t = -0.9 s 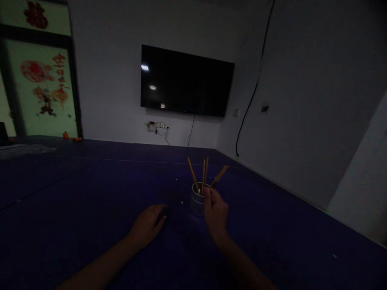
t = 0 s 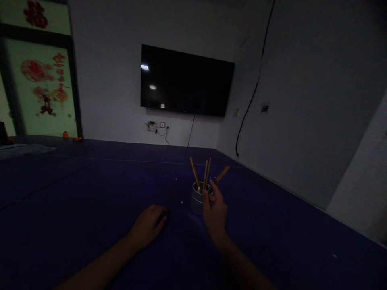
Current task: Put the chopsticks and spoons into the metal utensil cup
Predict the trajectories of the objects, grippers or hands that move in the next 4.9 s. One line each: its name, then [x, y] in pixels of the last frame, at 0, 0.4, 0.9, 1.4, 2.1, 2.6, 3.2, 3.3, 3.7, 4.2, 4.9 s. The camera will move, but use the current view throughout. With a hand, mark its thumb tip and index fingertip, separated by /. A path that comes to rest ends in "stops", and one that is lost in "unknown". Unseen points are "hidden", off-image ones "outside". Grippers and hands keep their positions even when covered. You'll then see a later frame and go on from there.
metal utensil cup: [199, 199] [199, 199] [199, 199] [199, 199] [203, 196] [201, 197] [154, 194] [143, 187] [123, 184] stops
bunch of wooden chopsticks: [206, 176] [206, 176] [206, 176] [206, 176] [207, 176] [206, 175] [162, 176] [151, 168] [127, 167] stops
left hand: [165, 218]/[168, 214] [165, 218]/[168, 215] [165, 218]/[168, 216] [166, 219]/[168, 218] [166, 218]/[169, 217] [167, 217]/[169, 212] [161, 205]/[149, 189] [151, 197]/[138, 185] [132, 189]/[119, 182] [132, 189]/[120, 183] [133, 188]/[113, 178]
right hand: [205, 192]/[209, 182] [183, 216]/[177, 207] [170, 222]/[174, 232] [177, 214]/[175, 219] [196, 197]/[222, 187] [194, 198]/[209, 187] [173, 220]/[179, 195] [180, 221]/[172, 204] [180, 226]/[168, 229] [179, 227]/[167, 230] [178, 228]/[166, 232]

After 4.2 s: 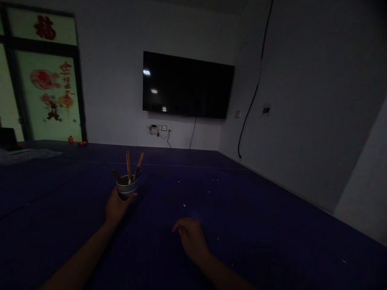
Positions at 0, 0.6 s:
left hand: [135, 192]/[124, 186] [136, 191]/[117, 181]

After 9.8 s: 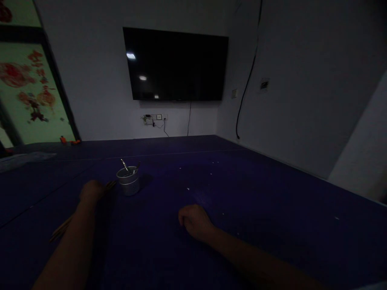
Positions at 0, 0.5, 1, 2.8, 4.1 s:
white soup spoon: hidden hidden hidden [128, 172] [98, 201]
metal spoon: [125, 166] [125, 166] [125, 166] [127, 162] [103, 174]

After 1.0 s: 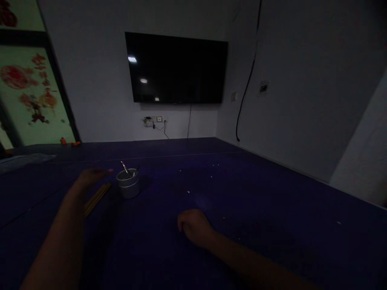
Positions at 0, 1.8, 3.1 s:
white soup spoon: hidden [127, 175] [96, 203]
metal spoon: [125, 168] [127, 164] [103, 176]
left hand: [114, 170]/[105, 172] [129, 168]/[128, 169] [100, 180]/[98, 181]

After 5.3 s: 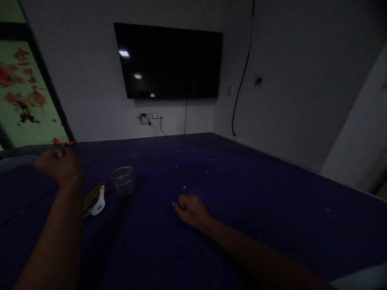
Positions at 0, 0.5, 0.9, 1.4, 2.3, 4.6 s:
bunch of wooden chopsticks: [88, 200] [88, 200] [88, 200] [88, 200] [88, 200] [76, 211]
left hand: [70, 153]/[67, 156] [163, 166]/[157, 181] [170, 199]/[167, 210] [168, 212]/[165, 225] [177, 223]/[172, 227] [97, 201]/[94, 210]
right hand: [174, 204]/[180, 210] [171, 207]/[181, 209] [170, 213]/[178, 213] [167, 223]/[177, 215] [168, 225]/[178, 226] [168, 216]/[178, 222]

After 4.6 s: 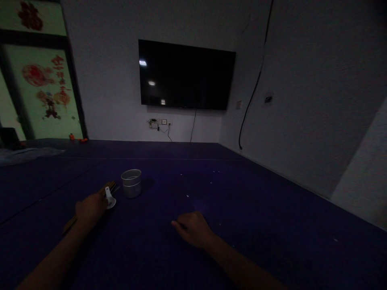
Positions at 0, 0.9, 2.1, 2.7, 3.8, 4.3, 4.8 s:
bunch of wooden chopsticks: [91, 205] [94, 202] hidden [97, 196] [97, 195] [89, 192] [80, 188]
left hand: [106, 199]/[102, 207] [102, 195]/[98, 199] unknown

